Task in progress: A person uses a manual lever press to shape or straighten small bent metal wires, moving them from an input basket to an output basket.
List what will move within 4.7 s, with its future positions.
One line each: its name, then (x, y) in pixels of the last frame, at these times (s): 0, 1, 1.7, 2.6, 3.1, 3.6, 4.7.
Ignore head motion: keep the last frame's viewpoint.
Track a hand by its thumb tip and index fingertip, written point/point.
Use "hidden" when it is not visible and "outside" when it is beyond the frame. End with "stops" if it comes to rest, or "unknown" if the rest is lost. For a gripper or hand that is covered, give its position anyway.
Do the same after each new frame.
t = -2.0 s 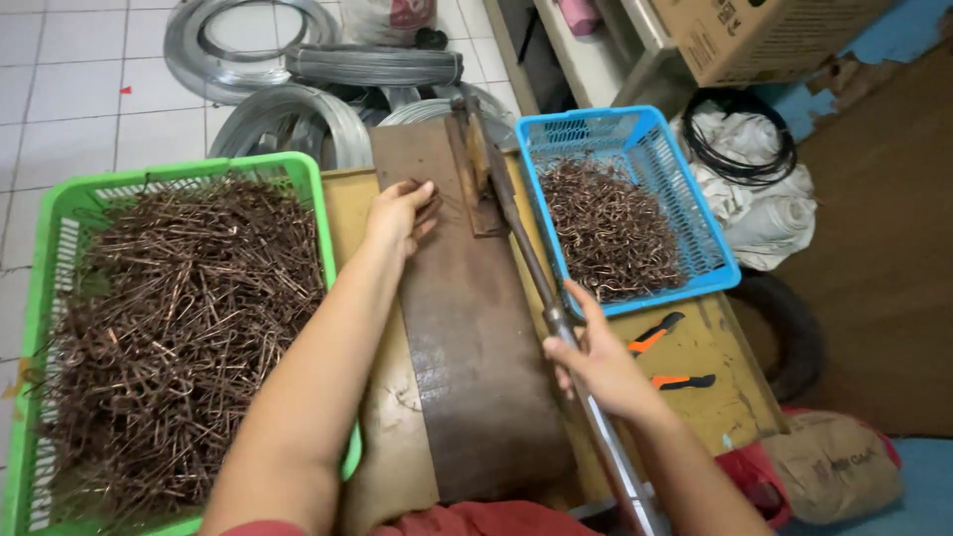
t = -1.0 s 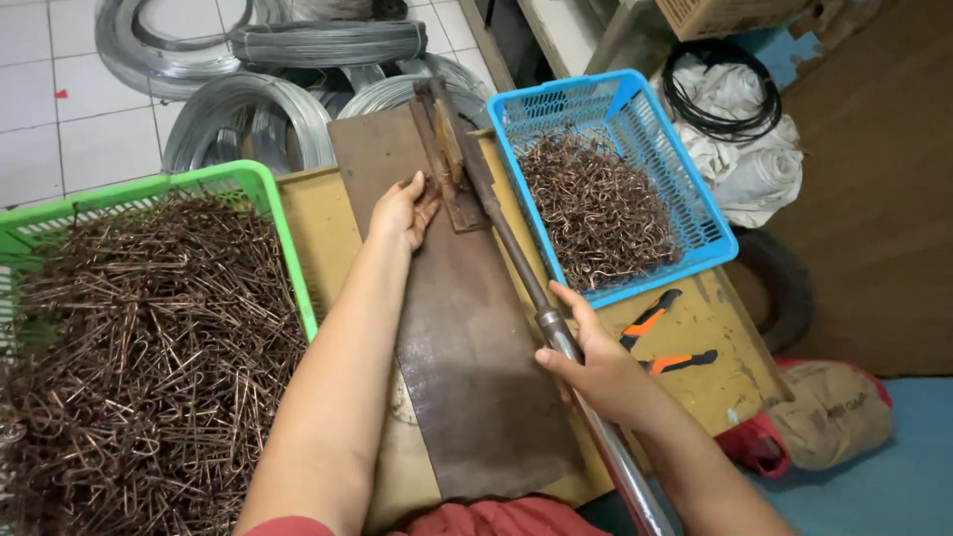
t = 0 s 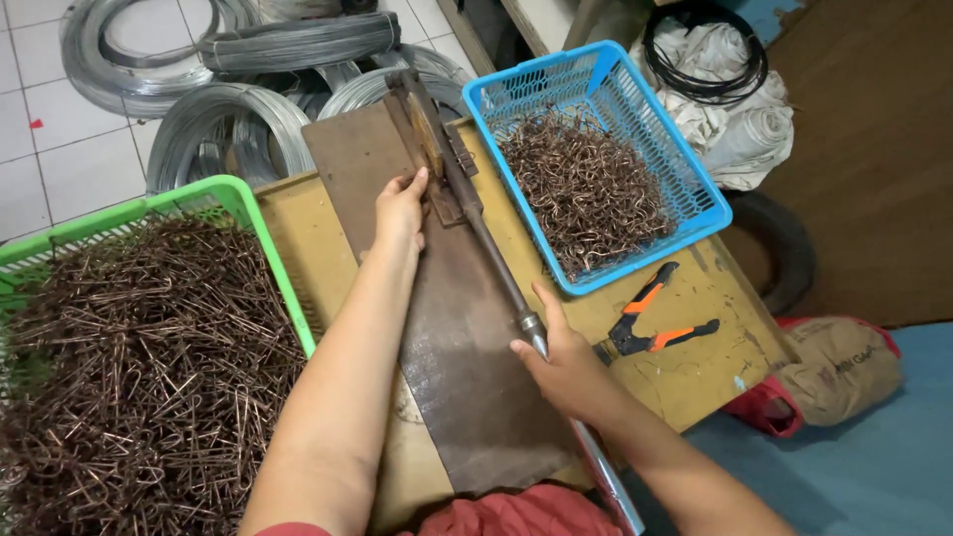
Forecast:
metal press lever: (529, 323) (511, 310) (515, 315) (530, 308) (532, 316) (520, 325) (516, 326)
small bent copper wires: (429, 179) (419, 166) (419, 166) (420, 174) (434, 245) (436, 202) (527, 118)
left hand: (431, 164)/(423, 170) (565, 250)/(572, 200) (541, 237)/(548, 202) (413, 174)/(412, 171) (423, 242)/(429, 242) (435, 189)/(437, 207) (528, 136)/(525, 104)
right hand: (518, 350)/(535, 287) (517, 352)/(516, 284) (514, 343)/(520, 278) (521, 345)/(537, 268) (521, 359)/(541, 270) (503, 358)/(513, 298) (511, 353)/(508, 313)

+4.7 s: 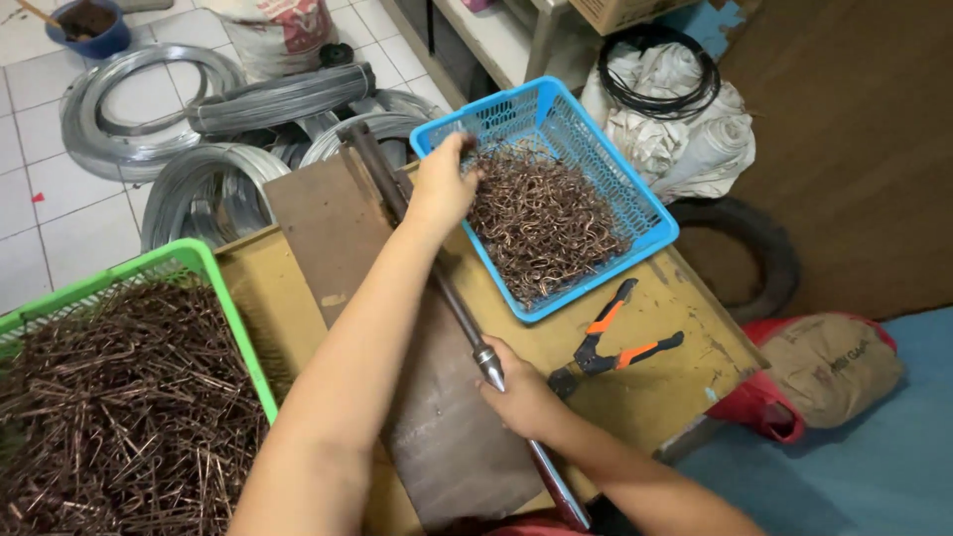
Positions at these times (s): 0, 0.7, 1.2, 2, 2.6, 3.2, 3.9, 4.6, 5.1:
metal press lever: (484, 356) (487, 350) (484, 351) (485, 355) (484, 355) (483, 354) (483, 352) (467, 331) (470, 336)
small bent copper wires: hidden hidden hidden hidden hidden (104, 351) (283, 336) (366, 224) (375, 212)
left hand: (480, 173)/(474, 143) (397, 362)/(398, 351) (171, 361)/(142, 321) (132, 348)/(119, 338) (195, 358)/(166, 341) (128, 353)/(93, 330) (305, 357)/(312, 330) (369, 216)/(367, 216) (377, 211)/(374, 214)
right hand: (481, 384)/(477, 344) (479, 378)/(482, 338) (473, 379)/(474, 345) (473, 384)/(477, 346) (473, 384)/(476, 349) (472, 383)/(473, 350) (473, 380)/(477, 349) (462, 364)/(478, 282) (456, 372)/(475, 291)

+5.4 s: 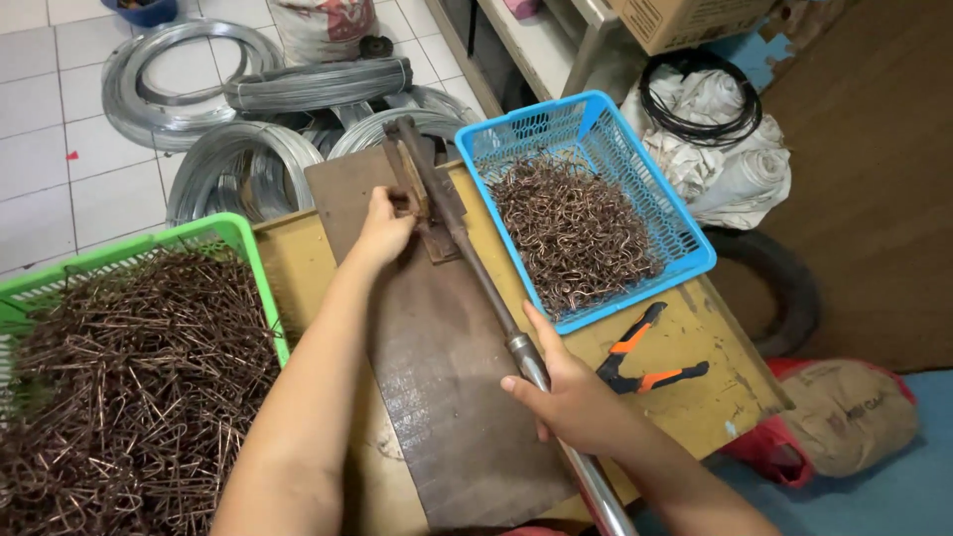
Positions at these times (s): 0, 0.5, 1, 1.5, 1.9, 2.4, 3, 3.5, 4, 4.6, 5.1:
metal press lever: (520, 347) (516, 355) (512, 359) (507, 361) (504, 359) (505, 363) stops
left hand: (412, 214)/(401, 195) (403, 217)/(408, 213) (407, 212)/(411, 209) (404, 218)/(393, 195) (538, 289)/(541, 248) (531, 295)/(544, 258) (529, 292)/(540, 259) (464, 258)/(463, 243) (402, 215)/(408, 205) (406, 209)/(409, 207) (403, 213)/(400, 200)
right hand: (509, 380)/(526, 302) (505, 388)/(525, 310) (505, 387)/(525, 319) (493, 392)/(534, 317) (497, 392)/(543, 314) (502, 393)/(545, 318) (500, 386)/(543, 315) (494, 386)/(537, 317) (492, 386)/(502, 384) (501, 382)/(509, 382) (505, 383)/(517, 385)

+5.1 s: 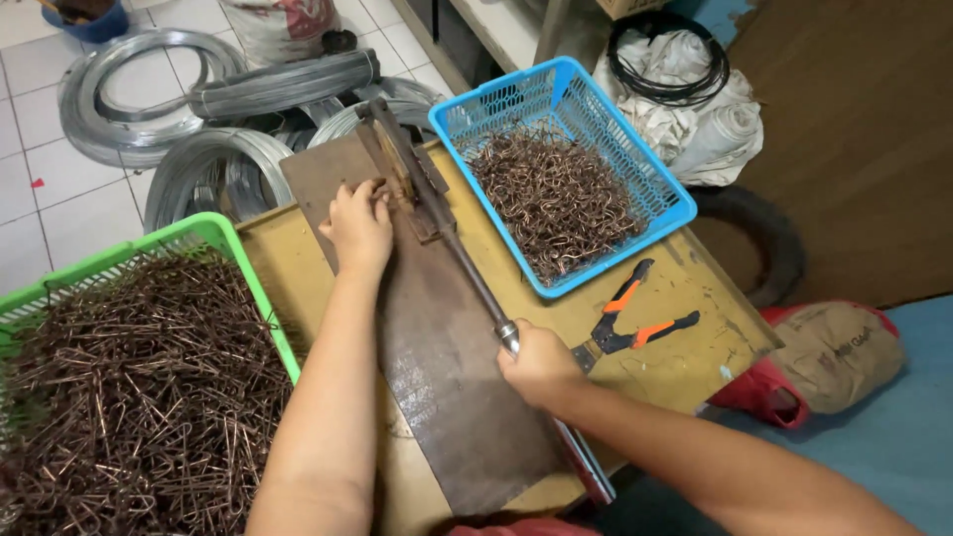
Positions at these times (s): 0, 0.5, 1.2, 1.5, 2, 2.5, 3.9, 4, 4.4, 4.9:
metal press lever: (506, 331) (506, 333) (503, 304) (512, 319) (506, 328) (506, 329) (501, 328) (500, 329) (498, 331) (508, 326)
small bent copper wires: (389, 191) (389, 192) (400, 212) (420, 243) (405, 213) (427, 219) (494, 216) (503, 165) hidden hidden
left hand: (383, 198)/(379, 186) (389, 200)/(389, 194) (396, 217)/(399, 215) (412, 233)/(409, 245) (408, 190)/(403, 203) (446, 228)/(422, 214) (496, 230)/(493, 227) (506, 173)/(500, 171) (521, 279)/(527, 233) (258, 359)/(226, 338)
right hand: (501, 351)/(514, 352) (492, 350)/(500, 359) (494, 339)/(496, 338) (497, 348)/(502, 343) (493, 351)/(499, 347) (494, 350)/(497, 348) (488, 346)/(493, 348) (486, 347)/(494, 351) (485, 352)/(491, 351) (491, 346)/(497, 345)

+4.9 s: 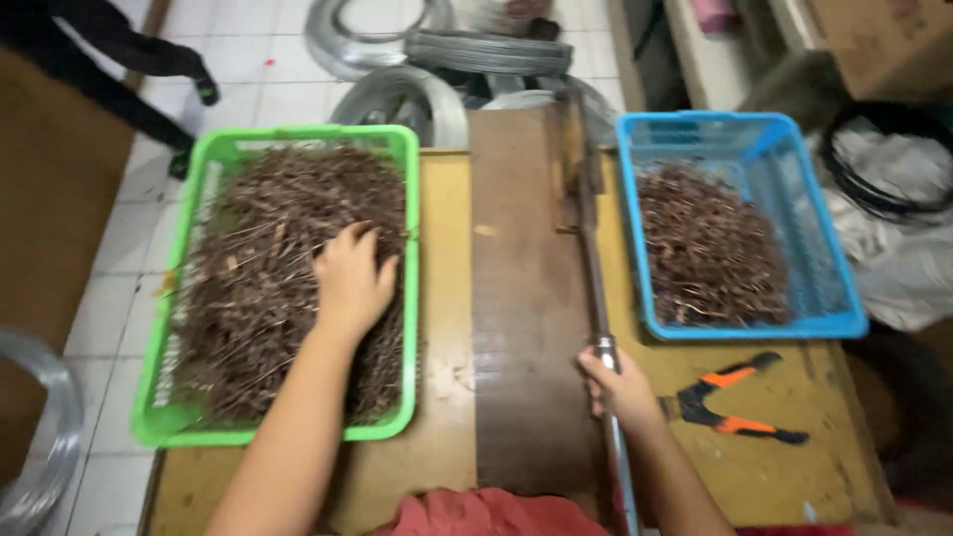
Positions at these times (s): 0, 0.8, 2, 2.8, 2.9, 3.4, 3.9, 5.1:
metal press lever: (605, 345) (603, 347) (605, 347) (634, 308) (643, 277) (626, 282) (615, 309) (612, 318)
small bent copper wires: hidden hidden (374, 221) (450, 210) (488, 202) (525, 174) (536, 179) (539, 179)
left hand: (391, 263)/(377, 234) (394, 228)/(391, 211) (365, 221)/(378, 198) (435, 192)/(435, 188) (462, 183)/(459, 175) (494, 170)/(493, 168) (524, 173)/(520, 176) (526, 177)/(528, 179)
right hand: (581, 355)/(585, 357) (581, 360)/(585, 364) (584, 361)/(587, 364) (626, 328)/(628, 329) (637, 304)/(626, 301) (602, 319)/(619, 317) (599, 339)/(594, 308) (601, 339)/(603, 306)

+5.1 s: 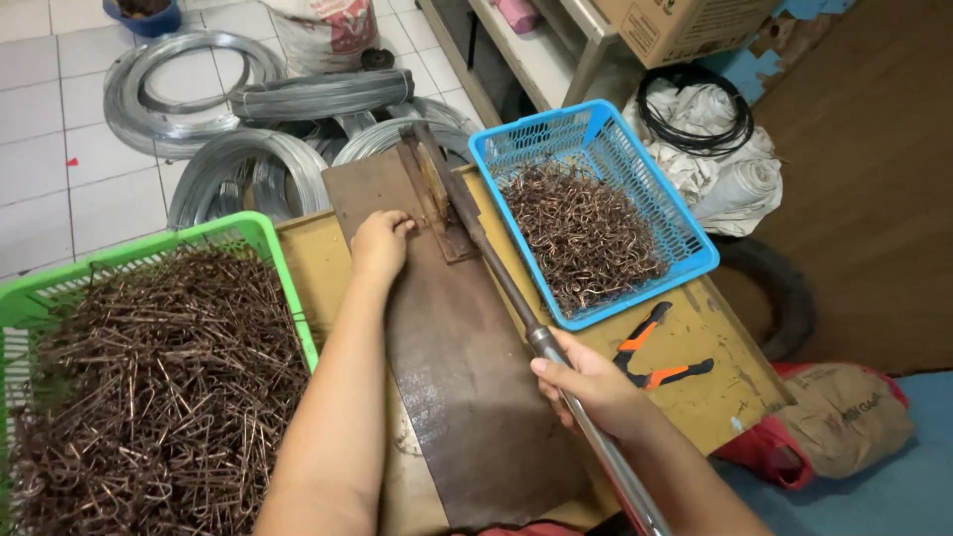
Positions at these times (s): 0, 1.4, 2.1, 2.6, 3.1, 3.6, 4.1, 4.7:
metal press lever: (539, 338) (530, 350) (527, 357) (525, 357) (523, 356) (527, 351) (543, 297) (545, 316)
small bent copper wires: (423, 223) (444, 212) (444, 212) (444, 212) (444, 212) (440, 208) (438, 214) (464, 245)
left hand: (410, 221)/(411, 221) (558, 287)/(563, 250) (558, 316)/(573, 265) (560, 316)/(571, 266) (473, 243)/(477, 238) (434, 209)/(433, 212) (432, 211)/(438, 215) (454, 245)/(457, 253)
right hand: (537, 365)/(527, 328) (525, 380)/(581, 305) (525, 381)/(519, 313) (526, 380)/(526, 320) (516, 377)/(531, 312) (511, 373)/(533, 310) (532, 319)/(541, 260) (534, 344)/(540, 282)

